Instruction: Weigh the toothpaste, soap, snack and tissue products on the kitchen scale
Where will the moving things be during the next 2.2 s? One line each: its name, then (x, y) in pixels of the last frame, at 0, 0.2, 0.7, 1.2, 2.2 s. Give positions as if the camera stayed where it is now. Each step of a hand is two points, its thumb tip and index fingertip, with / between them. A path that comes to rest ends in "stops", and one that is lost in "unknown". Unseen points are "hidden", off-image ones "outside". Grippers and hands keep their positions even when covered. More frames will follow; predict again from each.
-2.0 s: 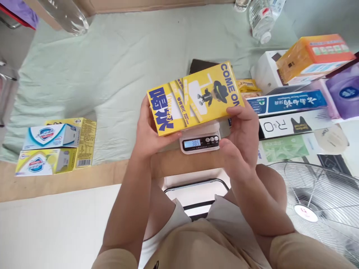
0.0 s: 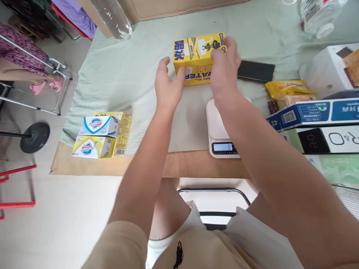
yellow Safeguard soap box: (93, 147) (93, 147) (96, 151) (109, 161) (243, 118)
left hand: (183, 69)/(173, 61) (120, 147)/(124, 148) (114, 162)/(69, 153) (133, 175)/(73, 165) (248, 133)/(227, 100)
right hand: (210, 57)/(214, 33) (156, 104)/(155, 87) (112, 150)/(90, 131) unknown

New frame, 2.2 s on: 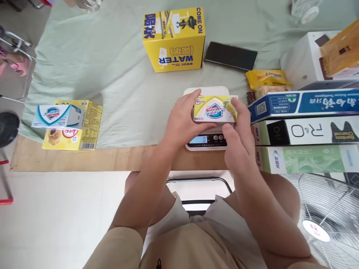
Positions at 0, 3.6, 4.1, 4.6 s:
yellow Safeguard soap box: (214, 111) hidden hidden (348, 95)
blue and white Safeguard soap box: (57, 117) hidden (104, 106) (195, 102)

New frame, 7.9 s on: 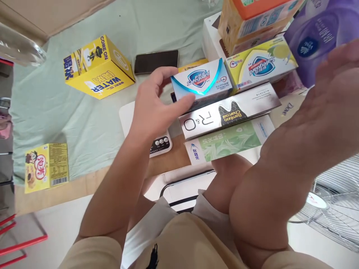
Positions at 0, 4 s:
blue and white Safeguard soap box: (201, 83) (131, 112)
left hand: (195, 97)/(180, 75) (95, 138)/(97, 132)
right hand: (314, 82)/(304, 51) (127, 150)/(127, 125)

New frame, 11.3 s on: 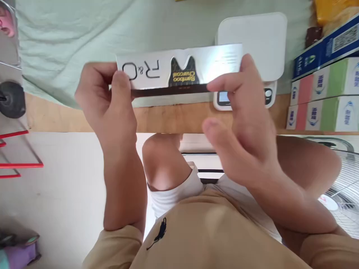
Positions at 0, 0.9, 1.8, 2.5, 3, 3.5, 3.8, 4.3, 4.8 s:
blue and white Safeguard soap box: hidden hidden hidden outside (303, 20) (247, 41) (251, 43) stops
R&O bamboo charcoal toothpaste box: (179, 71) (138, 119) (136, 113) stops
left hand: (127, 76)/(127, 87) (104, 122)/(116, 119) outside outside (249, 71)/outside (223, 77)/(233, 31) (238, 13)/outside (221, 19)/(215, 13) (228, 62)/(222, 24)
right hand: (195, 125)/(191, 103) (158, 151)/(158, 135) outside outside (299, 70)/(316, 5) (256, 68)/(253, 27) (269, 74)/(276, 16) (272, 79)/(280, 32) (270, 77)/(279, 32)

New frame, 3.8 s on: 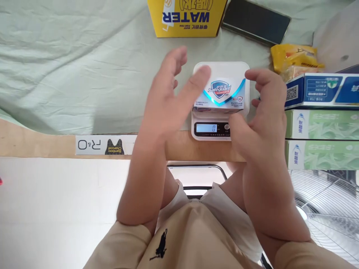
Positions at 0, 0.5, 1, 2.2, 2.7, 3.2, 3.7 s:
blue and white Safeguard soap box: (220, 91) (220, 91) (220, 91) (134, 140) (89, 116) (51, 129) (70, 132)
left hand: (206, 74)/(187, 51) (193, 75)/(188, 66) (202, 106)/(197, 71) (76, 144)/(85, 105) (30, 113)/(60, 116) (38, 129)/(21, 150) (47, 124)/(39, 150)
right hand: (237, 119)/(238, 78) (240, 123)/(244, 87) (238, 120)/(244, 86) (151, 160)/(131, 136) (109, 136)/(91, 108) (98, 138)/(76, 120) (108, 129)/(102, 116)

